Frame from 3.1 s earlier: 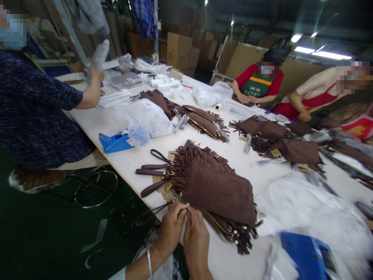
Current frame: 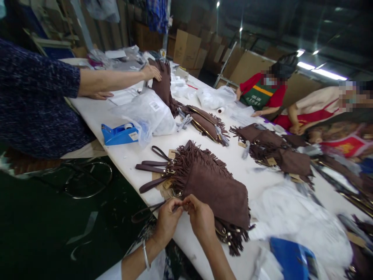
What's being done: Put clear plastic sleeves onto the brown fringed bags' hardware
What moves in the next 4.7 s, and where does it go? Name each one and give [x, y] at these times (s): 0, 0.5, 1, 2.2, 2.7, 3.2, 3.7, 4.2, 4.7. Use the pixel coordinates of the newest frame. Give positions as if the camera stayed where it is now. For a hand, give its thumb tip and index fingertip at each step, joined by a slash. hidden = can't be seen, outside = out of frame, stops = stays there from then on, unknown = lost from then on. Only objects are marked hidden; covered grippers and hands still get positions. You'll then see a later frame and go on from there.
short clear plastic sleeve: [178, 207] [184, 208] [182, 217] [186, 215] [184, 218] [185, 222] [190, 224] [191, 224] [186, 213]
right hand: [191, 206]/[185, 207] [192, 206]/[191, 201] [192, 207]/[191, 203] [187, 219]/[188, 210] [187, 216]/[186, 210] [189, 216]/[186, 210] [190, 219]/[188, 215] [190, 224]/[189, 219] [187, 218]/[186, 221]

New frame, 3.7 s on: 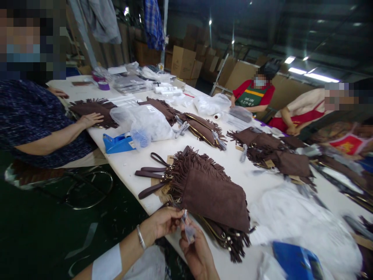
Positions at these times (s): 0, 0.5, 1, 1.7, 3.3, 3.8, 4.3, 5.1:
short clear plastic sleeve: [188, 229] [190, 230] [185, 219] hidden [182, 225] stops
long clear plastic sleeve: hidden hidden hidden hidden hidden [265, 235] [271, 242] [198, 267]
right hand: [187, 223]/[185, 219] [187, 227]/[186, 223] [185, 222]/[184, 225] [184, 223]/[183, 223] [274, 277]/[274, 268] [266, 245]/[266, 249] [277, 262]/[273, 268] [209, 263]/[211, 277]

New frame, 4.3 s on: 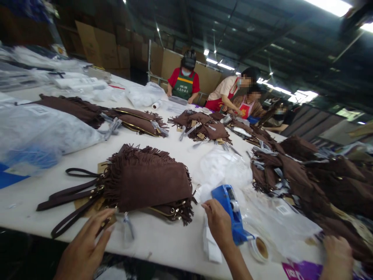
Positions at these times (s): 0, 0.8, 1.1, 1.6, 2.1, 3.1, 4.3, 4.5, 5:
long clear plastic sleeve: [201, 194] [135, 260] outside outside outside outside outside outside outside
right hand: [204, 206]/[205, 211] [143, 248]/[150, 257] [124, 257]/[135, 268] [88, 273]/[97, 274] [77, 275]/outside outside [61, 268]/[71, 271] [61, 269]/[71, 273] [61, 268]/[70, 275]

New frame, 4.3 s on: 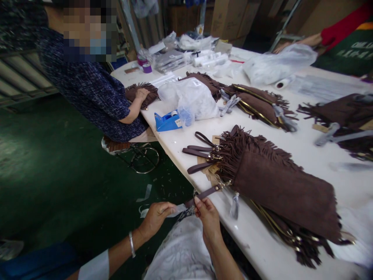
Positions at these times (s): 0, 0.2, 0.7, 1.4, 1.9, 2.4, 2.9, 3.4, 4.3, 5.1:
long clear plastic sleeve: [170, 211] [170, 210] [170, 208] [187, 208] [188, 209] [213, 195] [219, 191] [219, 188] [226, 188] [219, 199]
brown bag wrist strap with gold clasp: [202, 196] [202, 196] [201, 196] [206, 196] [204, 198] [212, 201] [218, 197] [218, 197] [221, 197] [217, 199]
left hand: [175, 209]/[178, 211] [175, 208]/[177, 210] [176, 208]/[179, 210] [191, 209]/[193, 209] [192, 207]/[191, 210] [221, 193]/[221, 197] [222, 190]/[221, 192] [222, 186]/[221, 192] [232, 182]/[234, 187] [235, 180]/[233, 184]
right hand: [197, 199]/[198, 204] [197, 200]/[198, 205] [197, 198]/[198, 206] [198, 202]/[198, 208] [224, 189]/[221, 189] [225, 192]/[221, 194] [232, 188]/[227, 190] [234, 192]/[229, 191] [237, 188]/[230, 187] [233, 191]/[225, 191]

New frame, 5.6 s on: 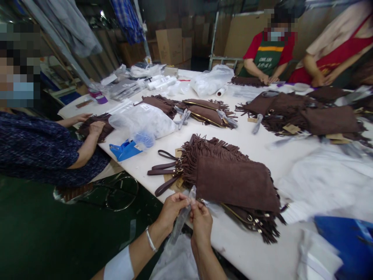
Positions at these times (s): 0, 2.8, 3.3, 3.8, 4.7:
long clear plastic sleeve: [181, 218] hidden hidden [187, 232] [176, 221]
brown bag wrist strap with gold clasp: [181, 218] hidden hidden [187, 232] [176, 221]
right hand: [193, 201]/[192, 203] outside outside outside [193, 204]/[185, 205]

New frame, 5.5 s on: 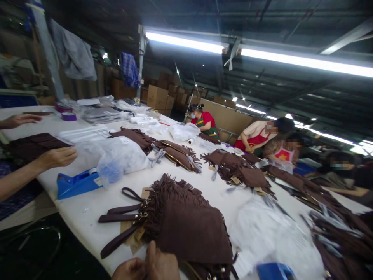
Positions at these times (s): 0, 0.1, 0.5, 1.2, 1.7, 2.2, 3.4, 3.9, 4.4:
right hand: [155, 260]/[150, 251] [156, 261]/[151, 250] [156, 266]/[152, 252] [151, 267]/[147, 272] [150, 255]/[145, 273] [153, 257]/[147, 270] [154, 259]/[147, 270] unknown

